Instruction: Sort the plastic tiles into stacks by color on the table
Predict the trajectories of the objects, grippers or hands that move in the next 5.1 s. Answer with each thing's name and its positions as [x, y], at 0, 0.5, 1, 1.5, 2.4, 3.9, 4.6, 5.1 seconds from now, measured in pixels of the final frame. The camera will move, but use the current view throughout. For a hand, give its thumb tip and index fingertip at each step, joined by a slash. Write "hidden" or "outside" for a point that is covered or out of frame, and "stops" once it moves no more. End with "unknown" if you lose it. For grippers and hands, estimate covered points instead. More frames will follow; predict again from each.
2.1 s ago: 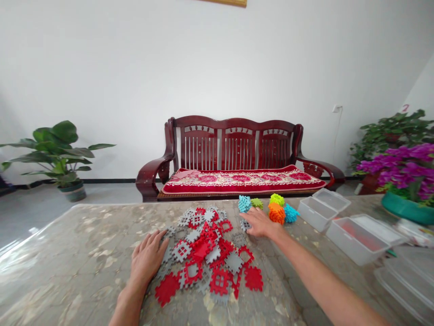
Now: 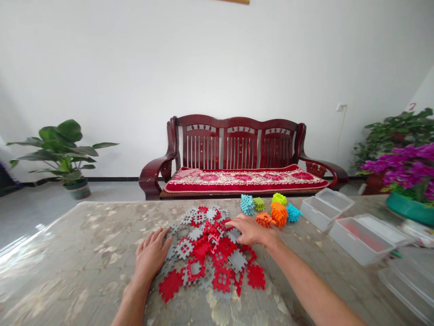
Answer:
solid gray plastic tile: [234, 235] [240, 217] [247, 222] stops
solid gray plastic tile: [237, 261] [237, 261] [237, 261] [237, 261] [236, 240] [234, 239] [254, 238] [254, 236]
right hand: [239, 241]/[225, 227] [243, 225]/[233, 213] [252, 227]/[242, 215] [252, 230]/[240, 218] [240, 238]/[233, 239] [237, 248]/[235, 226] [253, 241]/[249, 234] [253, 236]/[249, 233]

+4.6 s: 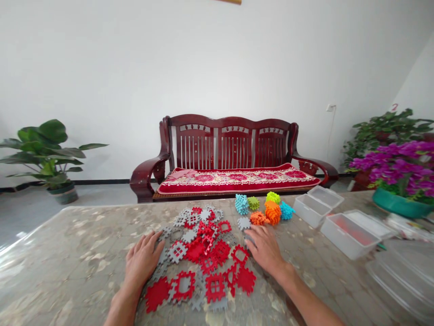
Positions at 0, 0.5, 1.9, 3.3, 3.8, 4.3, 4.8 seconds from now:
solid gray plastic tile: [249, 237] [248, 235] [250, 240] [258, 228] stops
left hand: [161, 241]/[161, 232] [161, 241]/[161, 232] [161, 241]/[161, 232] [161, 234]/[169, 233] stops
right hand: [248, 240]/[244, 233] [248, 236]/[244, 233] [253, 240]/[251, 230] [215, 214]/[210, 209] [210, 216]/[206, 208] [212, 217]/[207, 212] [208, 223]/[202, 218]

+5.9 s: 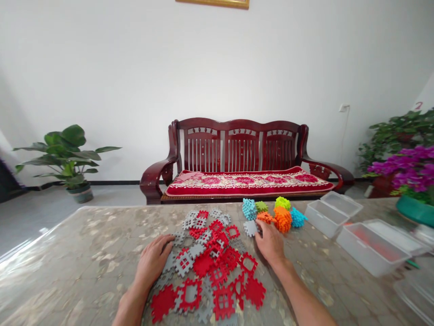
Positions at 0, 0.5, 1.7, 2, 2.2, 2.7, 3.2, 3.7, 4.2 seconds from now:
right hand: [259, 232]/[256, 222] [251, 235]/[254, 225] [255, 234]/[240, 218] [254, 238]/[239, 220] [255, 239]/[239, 221] [223, 218]/[211, 210] [226, 222]/[218, 218] [223, 222]/[216, 218] [223, 225]/[214, 219]

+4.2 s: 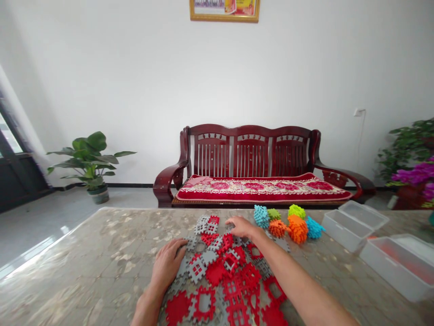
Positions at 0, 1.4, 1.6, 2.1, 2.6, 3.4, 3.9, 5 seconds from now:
gray window tile: [263, 267] [263, 267] [263, 267] [257, 266] [276, 263] [280, 266] [281, 265] [285, 247]
right hand: [234, 232]/[225, 224] [267, 273]/[257, 250] [271, 287]/[261, 258] [258, 275]/[253, 251] [280, 270]/[268, 263] [282, 273]/[276, 252] [283, 273]/[273, 256] [287, 251]/[278, 243]

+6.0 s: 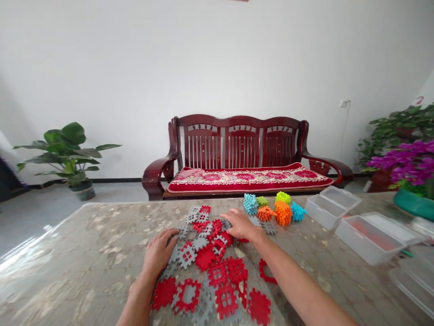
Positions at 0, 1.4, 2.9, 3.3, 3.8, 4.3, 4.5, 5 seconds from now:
gray open-frame tile: [226, 224] [232, 224] [229, 223] [228, 223] [227, 222] [234, 219] [238, 230] [241, 244]
right hand: [231, 231]/[220, 216] [239, 248]/[229, 225] [232, 228]/[227, 215] [235, 225]/[228, 214] [232, 227]/[227, 220] [237, 217]/[228, 213] [240, 228]/[231, 222] [244, 251]/[234, 233]

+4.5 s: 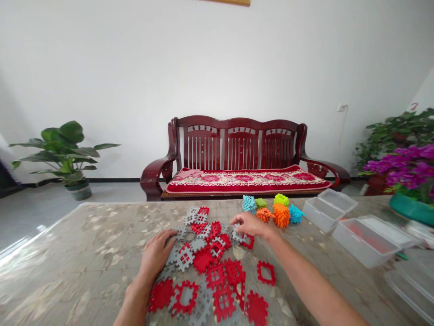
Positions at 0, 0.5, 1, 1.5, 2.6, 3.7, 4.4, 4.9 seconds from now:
gray open-frame tile: [237, 232] [239, 245] [241, 238] [253, 221] stops
right hand: [239, 230]/[229, 224] [242, 253]/[232, 235] [244, 244]/[235, 229] [256, 227]/[244, 210] [228, 224]/[223, 219] [229, 239]/[229, 222] [236, 229]/[231, 212] [235, 247]/[229, 223]

